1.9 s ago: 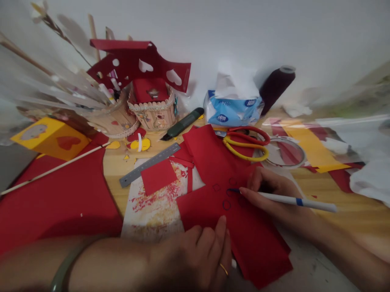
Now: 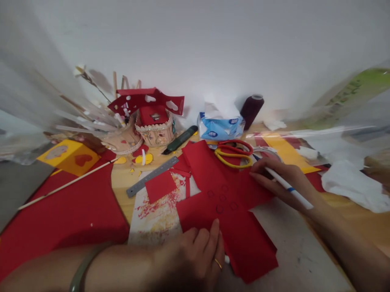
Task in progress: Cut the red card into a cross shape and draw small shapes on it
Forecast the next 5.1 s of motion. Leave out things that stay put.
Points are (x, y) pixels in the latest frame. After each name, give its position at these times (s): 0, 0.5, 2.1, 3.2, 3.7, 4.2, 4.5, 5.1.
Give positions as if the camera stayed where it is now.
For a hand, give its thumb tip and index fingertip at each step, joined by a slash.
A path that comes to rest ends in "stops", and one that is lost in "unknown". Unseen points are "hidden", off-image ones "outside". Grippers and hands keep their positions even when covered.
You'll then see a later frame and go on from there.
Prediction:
red cross-shaped card: (223, 200) (229, 186) (243, 188) (236, 187) (234, 187) (236, 184) stops
white marker with blue tip: (282, 182) (302, 180) hidden (313, 196) (257, 213) (247, 204) (241, 199) (242, 207)
white marker cap: (227, 259) (227, 261) (220, 236) (222, 241) (222, 243) (231, 245) (231, 247) (229, 244)
left hand: (219, 255)/(224, 236) (220, 258)/(222, 235) (213, 232)/(215, 212) (215, 235)/(216, 218) (214, 235)/(216, 216) (221, 236)/(218, 223) (218, 236)/(216, 223) (216, 232)/(214, 222)
right hand: (250, 173)/(254, 175) (266, 161)/(269, 163) unknown

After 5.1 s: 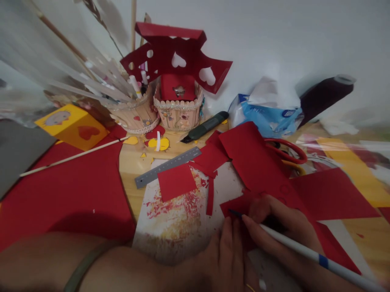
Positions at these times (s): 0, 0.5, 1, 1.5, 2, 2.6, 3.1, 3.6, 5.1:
white marker with blue tip: (302, 250) (304, 253) (300, 251) (299, 252) (303, 250) (301, 249) (306, 252) (304, 250) (355, 240)
white marker cap: (263, 284) (263, 286) (263, 285) (261, 285) (260, 284) (261, 284) (261, 285) (261, 284) (269, 290)
left hand: (244, 260)/(239, 243) (243, 260)/(239, 243) (246, 255)/(238, 246) (243, 256)/(239, 241) (246, 256)/(242, 247) (246, 259)/(241, 249) (245, 255)/(241, 241) (241, 259)/(236, 240) (246, 250)/(241, 258)
right hand: (241, 213)/(258, 231) (244, 213)/(260, 232) (241, 214)/(255, 232) (241, 215)/(256, 233) (245, 213)/(262, 233) (244, 213)/(261, 231) (246, 215)/(266, 235) (246, 215)/(264, 234) (293, 201)/(320, 229)

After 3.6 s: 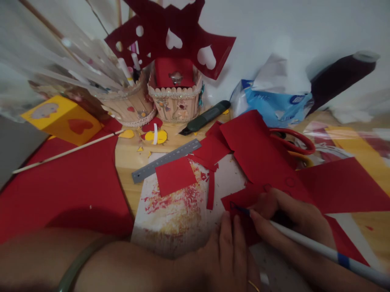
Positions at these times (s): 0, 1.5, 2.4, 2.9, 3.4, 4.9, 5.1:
white marker with blue tip: (313, 245) (376, 237) (329, 238) (331, 241) (326, 236) (357, 222) (369, 211)
white marker cap: (264, 278) (273, 285) stops
left hand: (244, 253)/(238, 233) (249, 244)/(243, 252) stops
right hand: (250, 208)/(269, 228) (303, 194)/(332, 224) (258, 198)/(279, 218) (260, 202)/(280, 222) (256, 199)/(276, 217) (289, 189)/(318, 211) (298, 176)/(316, 195)

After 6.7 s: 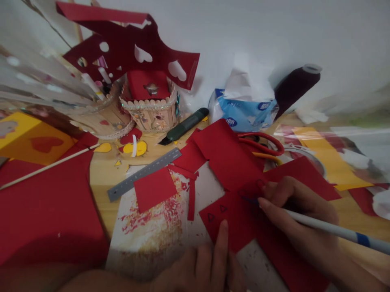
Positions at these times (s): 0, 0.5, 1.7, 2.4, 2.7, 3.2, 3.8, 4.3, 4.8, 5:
white marker with blue tip: (326, 226) (305, 233) (299, 231) (303, 233) (301, 233) (305, 229) (315, 253) (288, 255) (286, 259) (285, 260)
white marker cap: (254, 287) (258, 286) (257, 287) (258, 287) (257, 287) (257, 285) outside outside stops
left hand: (230, 252)/(227, 255) (233, 246)/(233, 253) (234, 245)/(236, 252) (235, 246)/(234, 251) (234, 245)/(235, 252) (236, 248)/(233, 251) (236, 280)/(230, 255) (234, 284)/(228, 257) (235, 287)/(229, 259) (237, 286)/(230, 261)
right hand: (256, 194)/(280, 214) (243, 198)/(263, 218) (239, 201)/(257, 217) (246, 200)/(264, 219) (241, 203)/(262, 222) (245, 200)/(267, 218) (236, 221)/(255, 239) (225, 223)/(243, 240) (222, 227)/(238, 243) (224, 230)/(241, 245)

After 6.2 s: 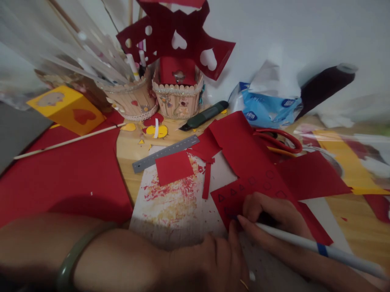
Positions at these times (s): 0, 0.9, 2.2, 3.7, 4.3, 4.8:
white marker with blue tip: (304, 243) (320, 231) (315, 236) (317, 237) (333, 201) (330, 222)
white marker cap: (252, 276) (251, 276) (260, 285) (260, 285) (260, 285) (266, 283)
left hand: (246, 256)/(237, 238) (245, 261)/(233, 243) (244, 257)/(234, 249) (245, 256)/(234, 248) (245, 258)/(233, 252) (243, 241)/(238, 251)
right hand: (237, 214)/(258, 230) (250, 201)/(266, 215) (247, 204)/(267, 220) (251, 203)/(271, 221) (267, 175)/(277, 198) (259, 194)/(279, 209)

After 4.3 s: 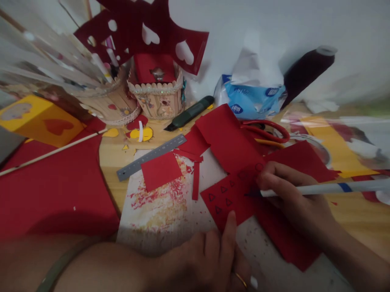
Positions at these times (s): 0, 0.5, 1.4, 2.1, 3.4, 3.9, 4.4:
red cross-shaped card: (253, 177) (253, 176) (253, 176) (253, 176) (253, 176) (260, 179) (261, 164)
white marker with blue tip: (318, 189) (317, 211) (309, 216) (309, 213) (313, 211) (349, 185) outside
white marker cap: (253, 282) (259, 280) (260, 277) (260, 277) (260, 277) (244, 287) (235, 254)
left hand: (238, 256)/(227, 250) (235, 239)/(231, 249) (236, 241)/(233, 246) (236, 240)/(232, 246) (238, 243)/(233, 248) (233, 264)/(227, 240) (222, 249)/(229, 217)
right hand: (253, 168)/(265, 191) (248, 188)/(268, 202) (246, 190)/(267, 207) (245, 189)/(266, 204) (251, 190)/(269, 203) (273, 169)/(294, 186) (317, 162)/(333, 183)

